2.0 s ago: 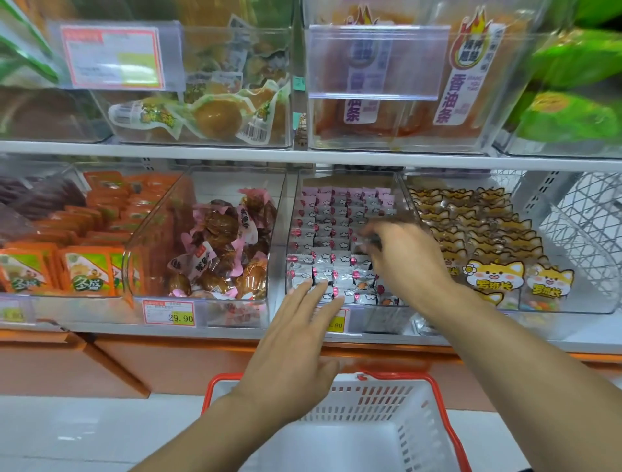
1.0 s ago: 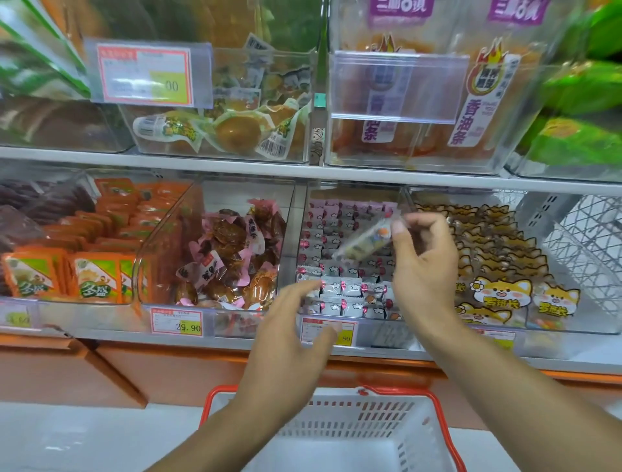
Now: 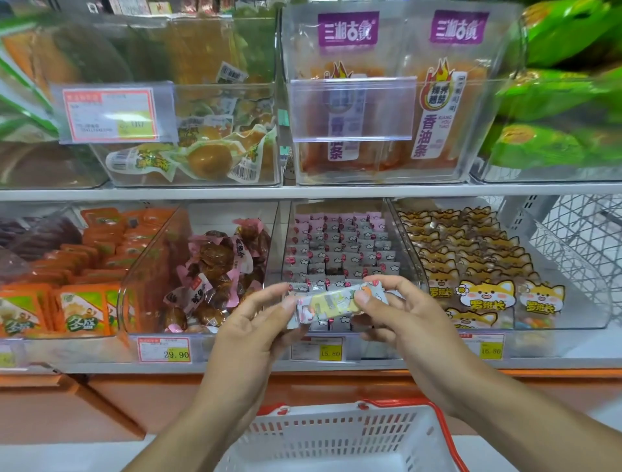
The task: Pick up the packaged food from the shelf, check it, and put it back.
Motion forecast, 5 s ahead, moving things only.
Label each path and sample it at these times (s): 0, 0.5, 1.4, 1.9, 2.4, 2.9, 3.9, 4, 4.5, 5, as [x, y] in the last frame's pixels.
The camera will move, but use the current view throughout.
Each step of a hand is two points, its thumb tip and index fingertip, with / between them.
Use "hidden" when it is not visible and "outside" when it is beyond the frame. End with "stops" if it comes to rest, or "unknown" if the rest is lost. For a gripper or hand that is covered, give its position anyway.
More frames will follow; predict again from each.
small silver and yellow snack packet: [334, 305] [328, 312] [332, 309] [325, 297] [335, 281] [337, 261] hidden hidden hidden hidden
small silver and yellow snack packet: hidden hidden hidden hidden hidden hidden [347, 236] [338, 260] [328, 306] [327, 307]
left hand: [293, 304]/[294, 288] [319, 328]/[311, 301] [310, 311]/[316, 311] [283, 305]/[295, 304] [290, 315]/[294, 306] [330, 351]/[329, 311] [310, 340]/[307, 311] [305, 325]/[296, 302] [290, 312]/[297, 306] [283, 307]/[294, 303]
right hand: [359, 296]/[359, 282] [346, 316]/[344, 286] [358, 290]/[342, 294] [370, 289]/[363, 286] [363, 272]/[361, 265] [342, 249]/[339, 247] [375, 226]/[371, 223] [376, 248]/[371, 244] [364, 300]/[361, 295] [371, 302]/[360, 296]

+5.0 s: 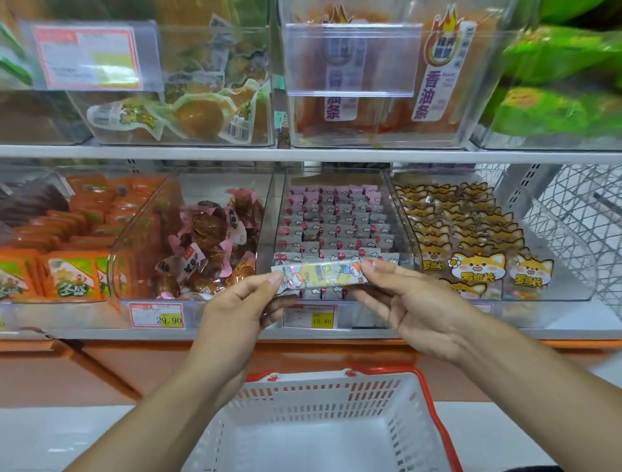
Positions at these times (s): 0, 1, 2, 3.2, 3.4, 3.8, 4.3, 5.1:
small silver and yellow snack packet: hidden hidden hidden hidden [294, 243] [318, 213] [315, 276] [330, 289]
left hand: [275, 273]/[287, 270] [294, 280]/[298, 272] [306, 292]/[304, 277] [316, 319]/[315, 293] [311, 315]/[310, 296] [301, 301]/[295, 280] [269, 284]/[279, 283] [285, 283]/[277, 280]
right hand: [364, 270]/[354, 266] [346, 285]/[342, 261] [352, 258]/[356, 251] [294, 242]/[293, 236] [299, 237]/[292, 240] [349, 189]/[344, 194] [361, 273]/[358, 275] [342, 303]/[343, 270]

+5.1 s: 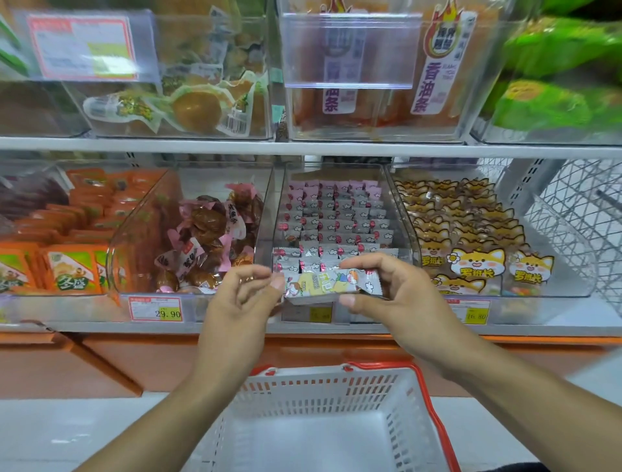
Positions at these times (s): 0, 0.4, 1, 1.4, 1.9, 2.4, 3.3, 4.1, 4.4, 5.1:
small silver and yellow snack packet: [328, 283] [327, 287] [323, 289] [329, 277] [336, 216] [292, 235] hidden hidden hidden hidden
small silver and yellow snack packet: hidden hidden hidden hidden hidden hidden [295, 206] [311, 258] [319, 262] [324, 279]
left hand: [283, 277]/[275, 274] [316, 317]/[310, 294] [316, 311]/[309, 285] [300, 290]/[318, 288] [308, 292]/[299, 264] [313, 300]/[313, 271] [302, 292]/[305, 277] [273, 261]/[285, 252] [282, 265]/[292, 261] [292, 275]/[311, 287]
right hand: [340, 297]/[341, 264] [349, 274]/[342, 271] [351, 267]/[343, 281] [363, 261]/[358, 264] [363, 204]/[367, 207] [296, 231]/[293, 231] [308, 187]/[302, 188] [349, 247]/[347, 245] [342, 268]/[340, 238] [341, 274]/[334, 252]

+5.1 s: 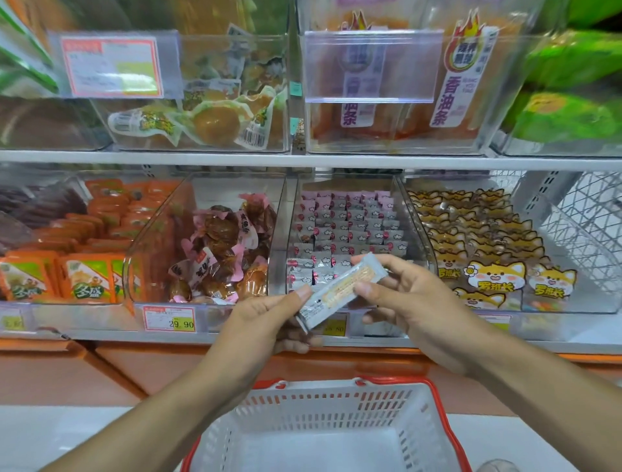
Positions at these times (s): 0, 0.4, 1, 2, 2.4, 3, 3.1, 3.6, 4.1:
small silver and yellow snack packet: [339, 292] [331, 291] [335, 280] [310, 227] hidden hidden hidden hidden hidden
small silver and yellow snack packet: hidden hidden hidden hidden hidden [324, 222] [324, 212] [324, 258] [330, 271]
left hand: [308, 288]/[326, 300] [298, 286]/[314, 290] [308, 294]/[315, 293] [325, 307]/[328, 293] [323, 312]/[326, 297] [323, 314]/[326, 301] [319, 310]/[323, 299] [298, 267]/[301, 264] [287, 270]/[302, 266]
right hand: [357, 288]/[349, 264] [361, 281]/[354, 250] [371, 262]/[358, 263] [313, 217]/[312, 214] [335, 222]/[319, 218] [338, 215]/[324, 222] [343, 199]/[334, 199] [364, 248]/[358, 248] [378, 265]/[372, 267]

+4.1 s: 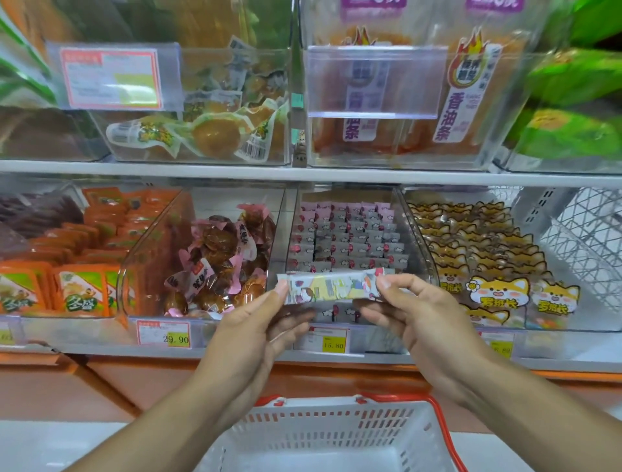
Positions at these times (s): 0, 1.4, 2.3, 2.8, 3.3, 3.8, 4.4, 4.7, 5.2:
small silver and yellow snack packet: [330, 287] [331, 306] [333, 288] [327, 285] [335, 274] [334, 231] [325, 230] [326, 229] [334, 228]
left hand: [286, 286]/[302, 281] [295, 296]/[301, 291] [293, 296]/[296, 287] [276, 296]/[287, 295] [294, 306]/[294, 288] [323, 318]/[326, 301] [322, 324]/[325, 306] [333, 323]/[335, 299] [338, 328]/[341, 300]
right hand: [379, 281]/[374, 283] [341, 318]/[338, 283] [374, 272]/[365, 282] [373, 286]/[365, 282] [362, 272]/[366, 260] [342, 237]/[341, 221] [339, 221]/[335, 209] [335, 224]/[329, 213] [349, 212]/[348, 207]

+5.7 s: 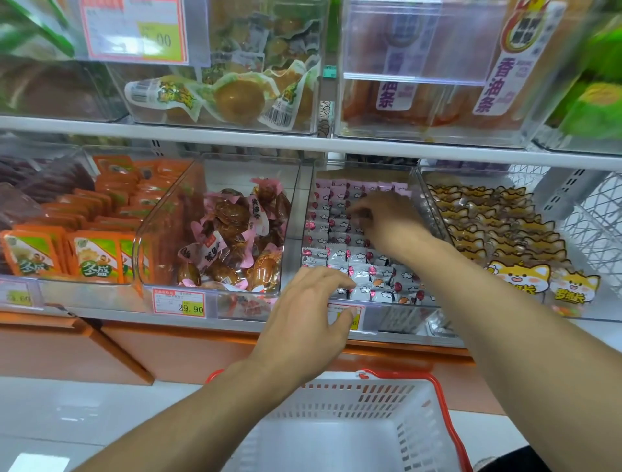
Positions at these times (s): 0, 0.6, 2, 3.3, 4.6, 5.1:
small silver and yellow snack packet: hidden [381, 190] [346, 279] [354, 269] hidden hidden
left hand: [355, 309]/[359, 282] [346, 301]/[351, 281] [293, 274]/[304, 269] [319, 268]/[330, 274] [359, 320]/[363, 280] [357, 321]/[364, 293]
right hand: [360, 215]/[345, 210] [415, 176]/[415, 170] [366, 294]/[365, 266] [388, 258]/[370, 261] [376, 235]/[350, 222] [390, 224]/[374, 225]

